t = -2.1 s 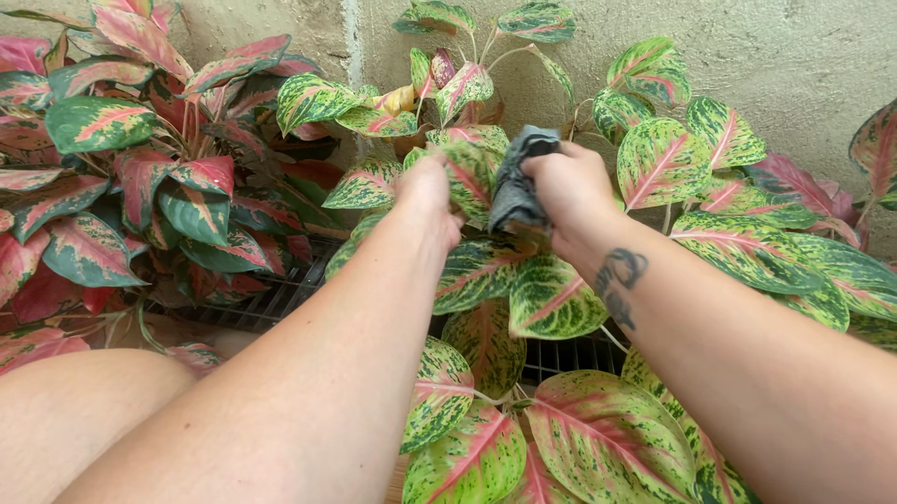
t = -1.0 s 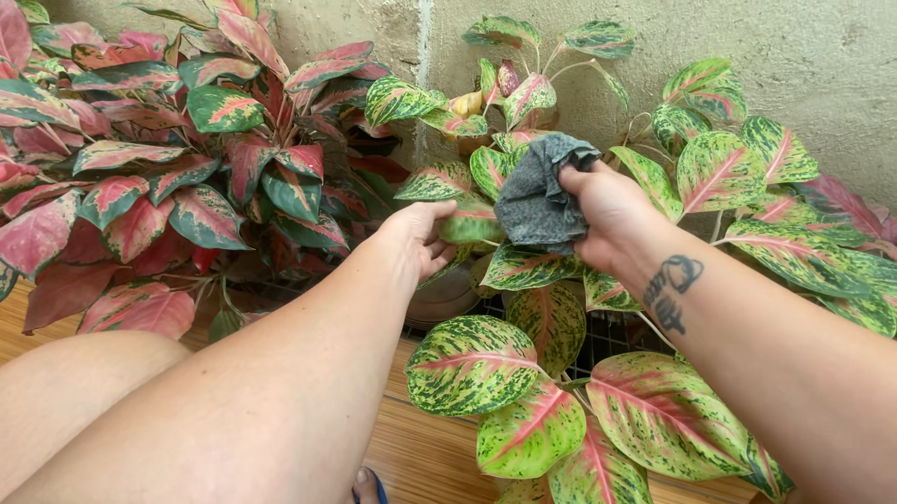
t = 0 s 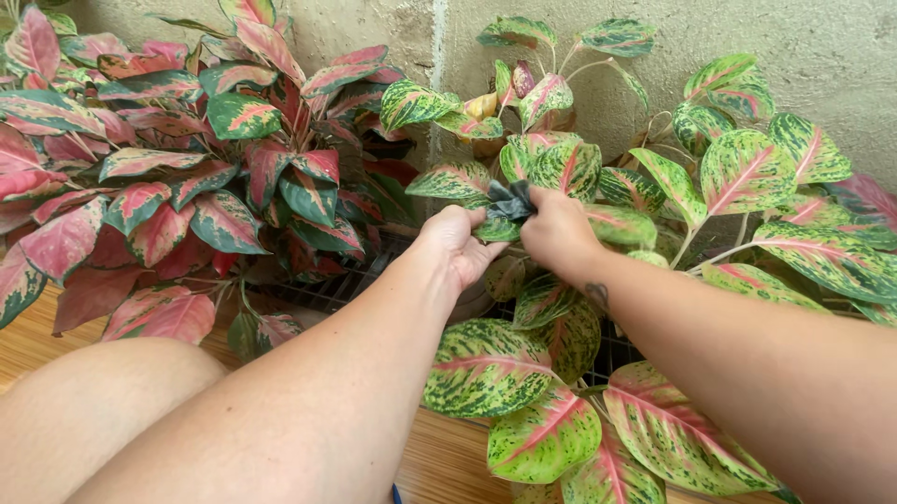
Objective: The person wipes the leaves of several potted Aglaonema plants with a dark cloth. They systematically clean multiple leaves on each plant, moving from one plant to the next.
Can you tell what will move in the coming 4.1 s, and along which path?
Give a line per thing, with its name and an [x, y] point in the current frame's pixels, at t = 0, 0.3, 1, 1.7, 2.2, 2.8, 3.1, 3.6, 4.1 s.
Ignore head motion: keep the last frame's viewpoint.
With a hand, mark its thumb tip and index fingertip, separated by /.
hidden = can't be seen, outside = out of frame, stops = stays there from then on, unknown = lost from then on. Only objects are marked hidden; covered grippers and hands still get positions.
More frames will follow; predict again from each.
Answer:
dark grey cloth: [509, 200] [466, 211] [544, 177] [488, 169] [506, 215] [498, 181] [459, 205] [462, 189] [453, 225]
left hand: [478, 208]/[494, 204] [431, 176]/[470, 187] [460, 210]/[473, 205] [454, 181]/[485, 180] [395, 188]/[407, 198] [450, 204]/[466, 210] [451, 205]/[474, 197] [448, 195]/[479, 192] [449, 184]/[474, 199]
right hand: [532, 218]/[515, 201] [489, 225]/[476, 207] [548, 198]/[540, 186] [507, 182]/[495, 171] [517, 206]/[502, 194] [507, 185]/[498, 175] [478, 223]/[476, 208] [481, 201]/[474, 191] [473, 243]/[466, 231]

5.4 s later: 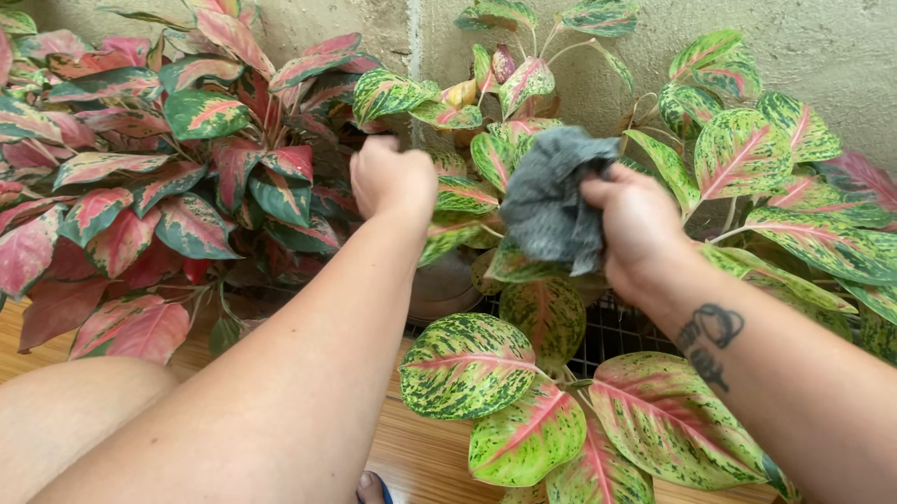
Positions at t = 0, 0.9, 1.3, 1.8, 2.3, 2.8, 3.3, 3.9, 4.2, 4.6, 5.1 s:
dark grey cloth: [555, 196] [542, 193] [438, 139] [454, 182] [462, 168] [476, 160] [450, 155] [471, 175] [461, 166] [488, 180] [530, 127]
left hand: [408, 159]/[392, 144] [394, 147]/[409, 159] [410, 198]/[427, 184] [385, 178]/[425, 179] [401, 181]/[454, 169] [413, 173]/[476, 167] [406, 154]/[481, 145] [424, 167]/[474, 154] [418, 171]/[461, 168] [413, 188]/[448, 170] [408, 102]/[389, 131]
right hand: [585, 179]/[570, 158] [575, 176]/[558, 159] [471, 161]/[460, 143] [476, 201]/[477, 192] [474, 176]/[472, 164] [493, 172]/[491, 162] [476, 165]/[474, 155] [502, 150]/[482, 143] [488, 181]/[482, 166] [511, 191]/[505, 180] [556, 110]/[540, 106]

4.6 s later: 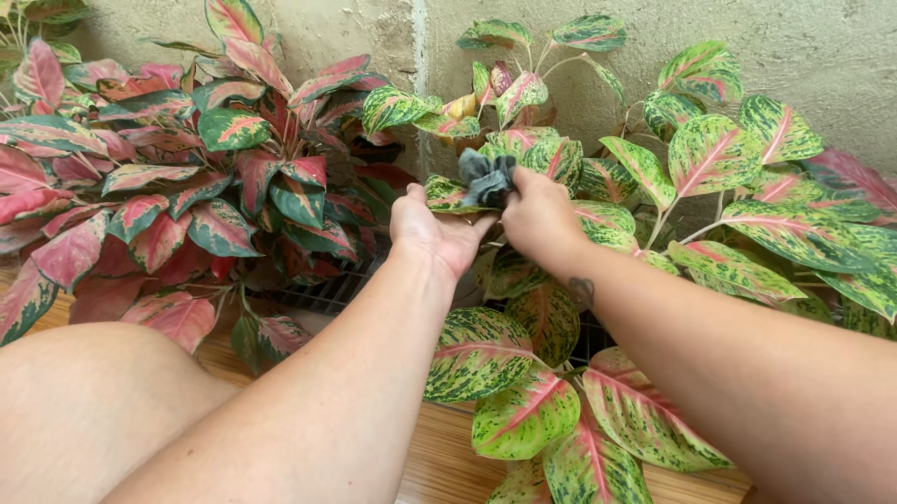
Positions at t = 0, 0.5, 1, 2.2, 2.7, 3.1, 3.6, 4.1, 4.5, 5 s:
dark grey cloth: [486, 178] [525, 128] [444, 74] [442, 117] [437, 108] [438, 114] [488, 127] [405, 87] [448, 72] [445, 78]
left hand: [416, 188]/[450, 171] [410, 108]/[394, 137] [413, 124]/[427, 126] [428, 108]/[451, 94] [420, 109]/[449, 99] [387, 93]/[438, 84] [388, 88]/[412, 103] [378, 88]/[414, 74] [376, 93]/[423, 75] [387, 99]/[428, 77]
right hand: [508, 187]/[503, 177] [549, 110]/[534, 107] [464, 85]/[455, 83] [454, 127]/[456, 122] [450, 115]/[444, 107] [453, 126]/[440, 118] [495, 107]/[480, 106] [429, 101]/[418, 91] [460, 96]/[457, 89] [467, 88]/[457, 79]

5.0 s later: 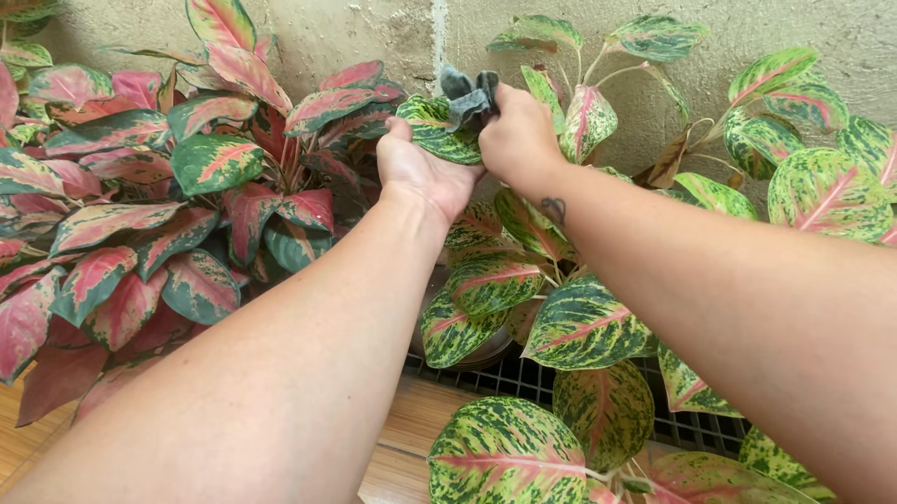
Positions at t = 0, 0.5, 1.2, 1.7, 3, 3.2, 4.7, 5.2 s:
dark grey cloth: [469, 99] [496, 87] [418, 105] [453, 109] [590, 152] [576, 168] [509, 176] [577, 156]
left hand: [397, 123]/[448, 96] [385, 112]/[440, 87] [387, 85]/[432, 69] [400, 98]/[441, 84] [593, 188]/[575, 213] [469, 145]/[523, 168] [476, 141]/[516, 137] [498, 186]/[508, 180]
right hand: [497, 113]/[485, 101] [513, 60]/[498, 57] [432, 114]/[413, 102] [482, 130]/[474, 118] [603, 128]/[584, 135] [596, 145]/[578, 149] [530, 183]/[517, 171] [590, 135]/[567, 125]

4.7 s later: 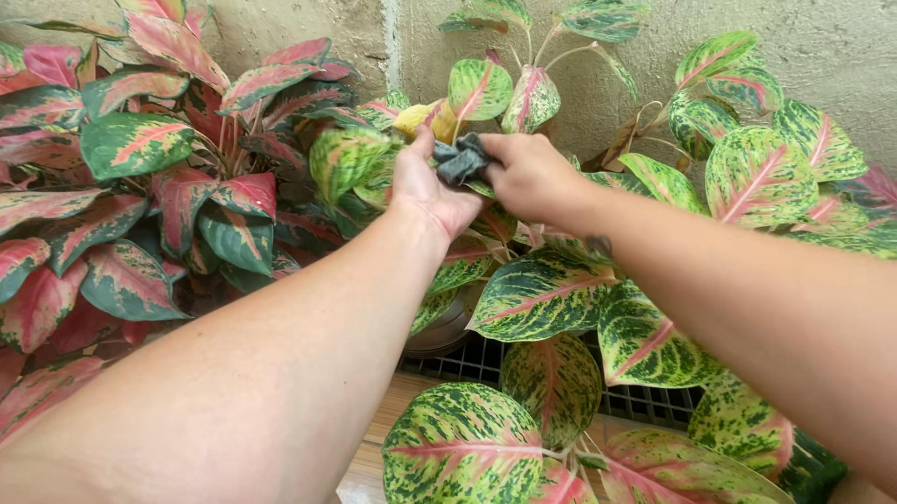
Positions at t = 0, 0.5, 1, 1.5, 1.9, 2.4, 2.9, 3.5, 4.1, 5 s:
dark grey cloth: [461, 160] [527, 137] [465, 148] [551, 96] [454, 165] [534, 173] [498, 166] [513, 190] [590, 93] [511, 121]
left hand: [427, 123]/[469, 118] [453, 171]/[464, 164] [444, 171]/[434, 154] [431, 171]/[439, 167] [435, 154]/[447, 147] [438, 161]/[445, 149] [464, 173]/[449, 153] [447, 65]/[422, 60] [385, 119]/[384, 120] [425, 108]/[441, 105]
right hand: [483, 166]/[470, 153] [540, 115]/[516, 105] [491, 157]/[488, 152] [554, 97]/[535, 95] [482, 178]/[478, 170] [566, 147]/[535, 147] [497, 169]/[495, 172] [497, 200]/[501, 202] [589, 81]/[590, 93] [512, 97]/[488, 100]

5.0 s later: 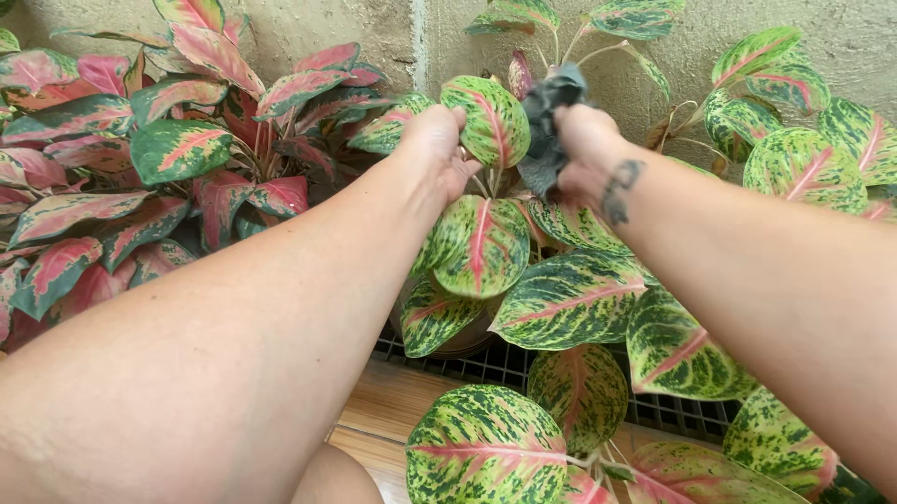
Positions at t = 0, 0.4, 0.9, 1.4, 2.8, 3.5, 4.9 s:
dark grey cloth: [549, 123] [533, 117] [541, 68] [531, 55] [667, 169] [523, 31] [475, 91]
left hand: [463, 111]/[480, 107] [481, 102]/[471, 104] [503, 102]/[488, 84] [440, 93]/[463, 93] [371, 65]/[407, 85] [403, 51]/[445, 58] [408, 60]/[475, 47]
right hand: [551, 99]/[527, 102] [498, 128]/[500, 119] [499, 83]/[501, 76] [510, 65]/[515, 81] [617, 161]/[628, 141] outside [486, 93]/[481, 54]

